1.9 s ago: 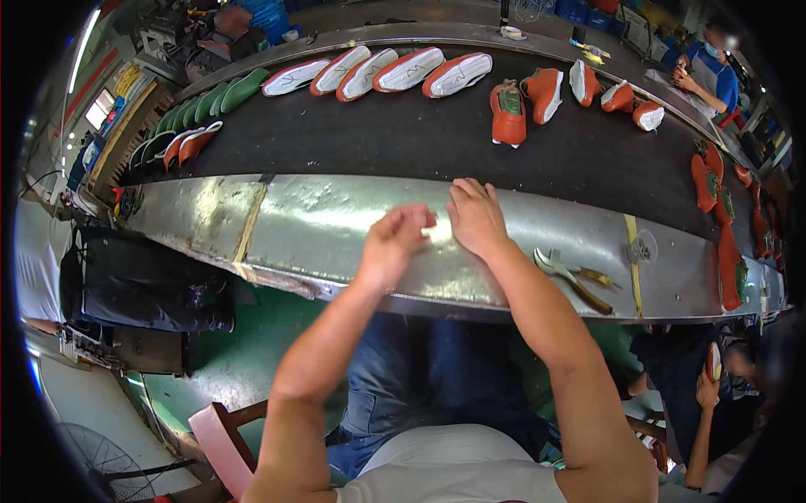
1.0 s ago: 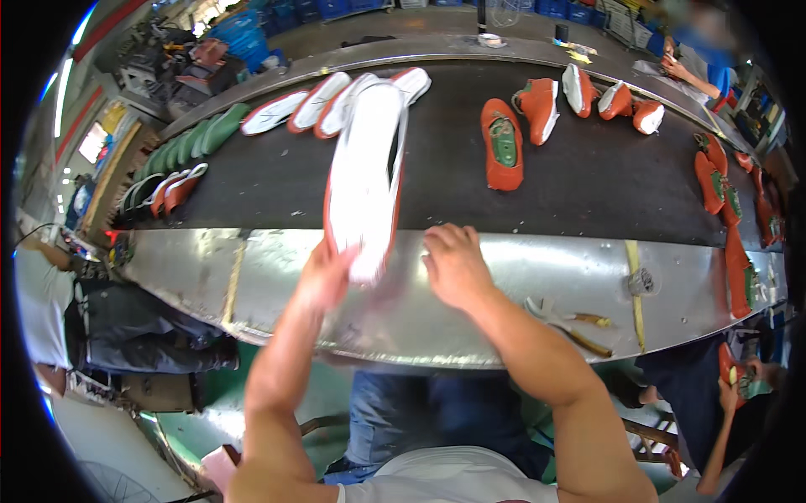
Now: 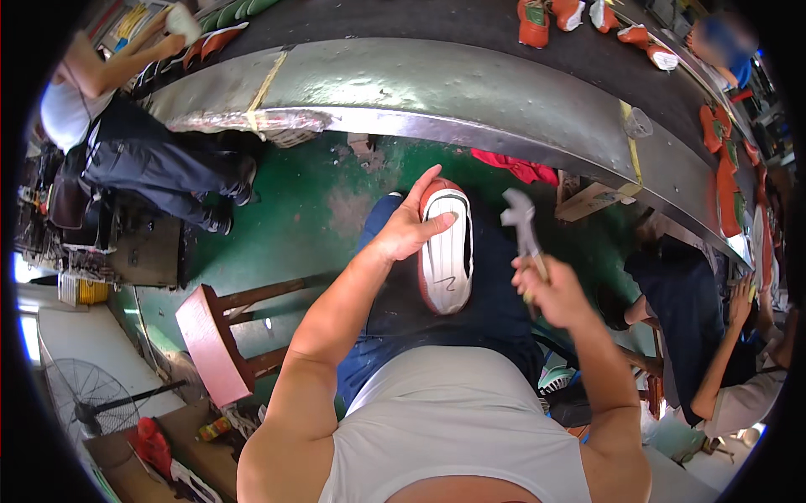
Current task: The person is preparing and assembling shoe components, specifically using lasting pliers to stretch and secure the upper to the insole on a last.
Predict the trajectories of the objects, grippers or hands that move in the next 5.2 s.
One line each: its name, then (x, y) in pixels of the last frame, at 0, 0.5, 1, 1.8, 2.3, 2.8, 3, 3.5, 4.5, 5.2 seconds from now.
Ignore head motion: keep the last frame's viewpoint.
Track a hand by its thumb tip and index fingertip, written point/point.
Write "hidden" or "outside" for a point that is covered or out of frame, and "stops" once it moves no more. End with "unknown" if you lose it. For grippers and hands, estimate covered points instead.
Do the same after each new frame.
orange shoe on green last, insole marked 2: (445, 246) (424, 256) (417, 249) (448, 245) (445, 246) (443, 238) (441, 240) (424, 212) (453, 255) (452, 249)
metal lasting pliers: (526, 239) (463, 245) (460, 242) (496, 230) (458, 267) (474, 235) (466, 207) (507, 248) (487, 254) (483, 253)
left hand: (453, 215)/(442, 173) (426, 217)/(424, 189) (420, 209)/(418, 188) (446, 269)/(431, 227) (422, 238)/(434, 235) (441, 247)/(439, 217) (447, 255)/(446, 223) (412, 251)/(396, 202) (444, 252)/(433, 261) (453, 233)/(452, 224)
right hand: (525, 270)/(519, 261) (468, 273)/(466, 272) (480, 266)/(481, 262) (492, 259)/(494, 254) (475, 289)/(481, 279) (487, 258)/(490, 256) (473, 239)/(480, 240) (508, 262)/(499, 262) (495, 267)/(497, 274) (486, 269)/(484, 277)

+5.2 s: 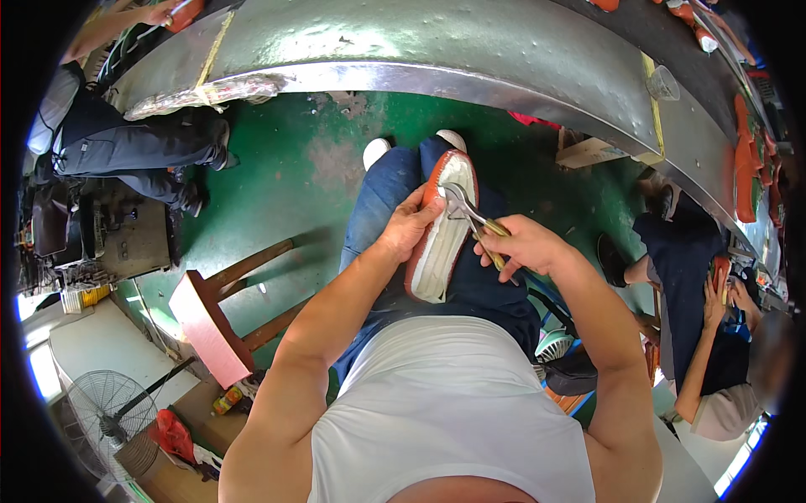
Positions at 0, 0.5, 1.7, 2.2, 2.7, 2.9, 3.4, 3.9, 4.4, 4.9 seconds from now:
orange shoe on green last, insole marked 2: (441, 228) (438, 230) (446, 228) (443, 231) (445, 226) (445, 227) (445, 228) (442, 223) (449, 95) (455, 90)
metal lasting pliers: (479, 226) (469, 235) (463, 248) (476, 266) (469, 278) (471, 290) (470, 294) (494, 206) (508, 222) (578, 63)
left hand: (444, 198)/(443, 183) (447, 190)/(447, 187) (459, 199)/(451, 194) (456, 239)/(441, 193) (458, 234)/(437, 188) (451, 242)/(423, 194) (438, 271)/(414, 219) (433, 262)/(414, 214) (404, 82)/(462, 77) (410, 77)/(459, 69)
right hand: (481, 241)/(479, 248) (469, 250)/(463, 254) (490, 264)/(487, 239) (493, 291)/(492, 275) (489, 295)/(493, 286) (492, 306)/(493, 296) (500, 308)/(501, 301) (499, 218)/(499, 234) (517, 247)/(537, 232) (512, 107)/(501, 76)

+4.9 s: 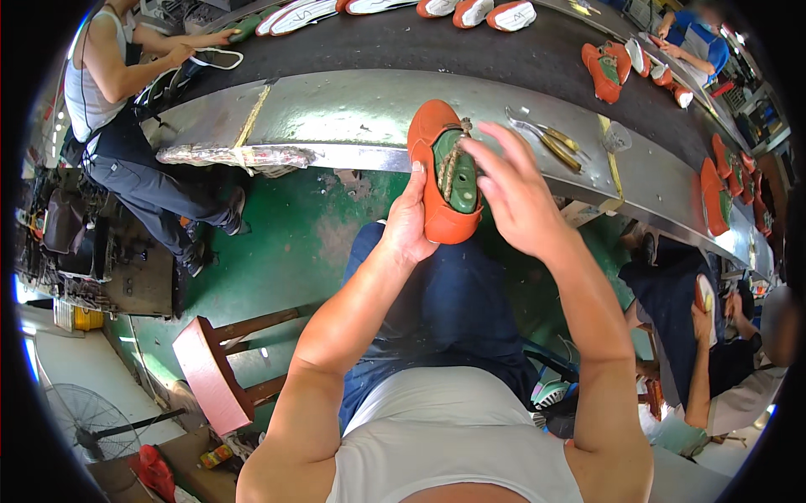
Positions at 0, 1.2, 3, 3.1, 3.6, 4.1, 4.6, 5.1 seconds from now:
orange shoe on green last, insole marked 2: (445, 172) (458, 132) (599, 74) stops
orange shoe on green last, insole marked 5: hidden outside (359, 9) (340, 9) (346, 119) (429, 285) (405, 283) (396, 282)
metal lasting pliers: (548, 140) (548, 140) (548, 140) (548, 140) (548, 140) (549, 214) (451, 283) (448, 270)
left hand: (410, 162)/(445, 154) (428, 101)/(463, 103) (340, 32)/(326, 32) (333, 18)/(328, 28) (328, 226)/(330, 182) (449, 275)/(426, 247) (408, 250)/(407, 216) (408, 247)/(414, 221)
right hand: (480, 177)/(471, 155) (447, 153)/(474, 91) (483, 125)/(500, 93) (484, 121)/(502, 90) (523, 164)/(550, 136) (538, 244)/(540, 229) (457, 307)/(446, 298) (453, 292)/(455, 282)

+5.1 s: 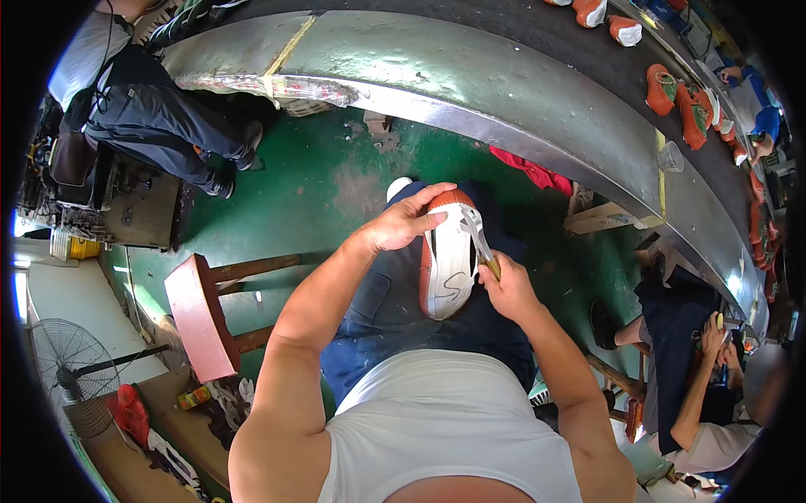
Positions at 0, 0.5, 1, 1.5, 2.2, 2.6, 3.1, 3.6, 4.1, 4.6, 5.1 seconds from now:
orange shoe on green last, insole marked 5: (448, 255) (463, 251) (463, 258) (472, 268) (467, 252) (463, 242) (466, 255) (468, 267) (478, 272) (464, 261) (474, 265)
metal lasting pliers: (482, 246) (517, 218) (492, 250) (507, 297) (482, 250) (504, 238) (513, 254) (531, 266) (495, 272) (476, 272) (498, 285)
left hand: (445, 213)/(454, 186) (468, 213)/(471, 188) (452, 248)/(452, 205) (452, 295)/(437, 243) (445, 251)/(439, 228) (456, 258)/(466, 227) (437, 297)/(435, 238) (496, 214)/(481, 202) (454, 260)/(449, 261) (451, 237)/(456, 226) (471, 242)/(469, 236)
right hand: (481, 271)/(484, 260) (506, 255)/(506, 253) (478, 268)/(495, 252) (507, 302)/(507, 284) (501, 266)/(506, 248) (504, 265)/(509, 269) (503, 276)/(504, 273) (522, 288)/(522, 279) (504, 297)/(509, 282) (474, 293)/(477, 288) (498, 299)/(485, 304)

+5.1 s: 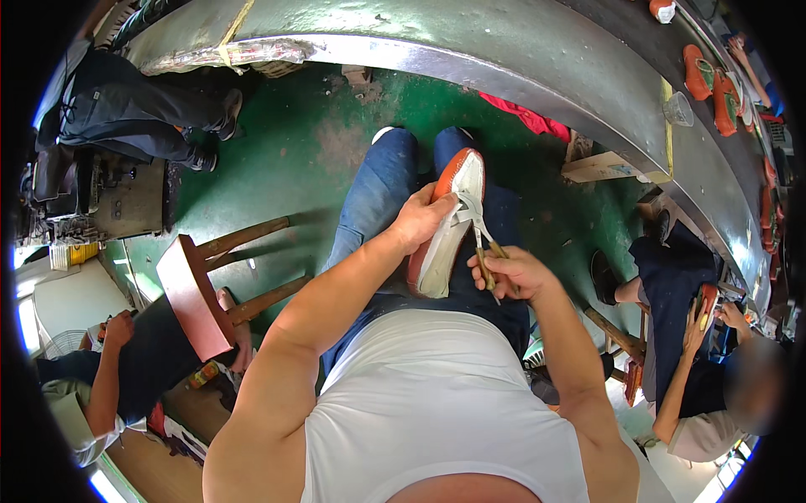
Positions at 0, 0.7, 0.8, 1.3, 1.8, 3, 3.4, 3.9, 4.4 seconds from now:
orange shoe on green last, insole marked 5: (446, 224) (441, 223) (443, 222) (443, 221) (447, 218) (436, 179) (444, 200) (440, 226) (448, 245)
metal lasting pliers: (482, 243) (499, 215) (488, 241) (461, 254) (474, 278) (617, 87) stops
left hand: (455, 194)/(454, 186) (454, 198)/(455, 190) (455, 198)/(457, 191) (448, 203)/(451, 196) (452, 233)/(439, 188) (388, 169)/(436, 166) (401, 186)/(443, 187) (395, 195)/(439, 194) (417, 208)/(451, 216)
right hand: (485, 256)/(473, 260) (503, 244)/(510, 247) (501, 265)/(500, 250) (475, 272)/(482, 264) (487, 301)/(488, 292) (540, 138)/(545, 111) (447, 147)/(453, 127) (441, 262)/(446, 218) (443, 274)/(453, 252)

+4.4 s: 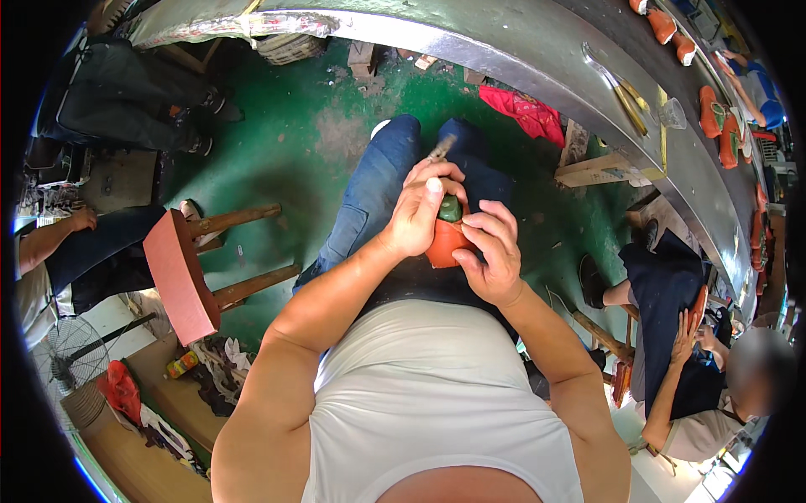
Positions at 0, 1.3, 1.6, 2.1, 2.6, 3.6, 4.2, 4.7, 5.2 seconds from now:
orange shoe on green last, insole marked 5: (448, 233) outside stops
orange shoe on green last, insole marked 5: hidden outside outside outside outside (448, 177) (423, 180) (435, 179) (443, 180)
metal lasting pliers: (618, 88) (618, 88) (618, 88) (618, 88) (618, 88) (599, 156) (467, 178) (474, 180) (501, 155)
left hand: (433, 181)/(461, 196) (401, 62)/(411, 70) outside outside outside (468, 140)/(459, 99) (431, 131)/(433, 112) (449, 133)/(448, 117) (441, 161)/(437, 143)
right hand: (451, 251)/(464, 228) outside (525, 7)/outside (517, 11)/outside (514, 6)/outside (576, 181)/(577, 164) (464, 204)/(460, 204) (476, 217)/(476, 208) (479, 186)/(492, 186)

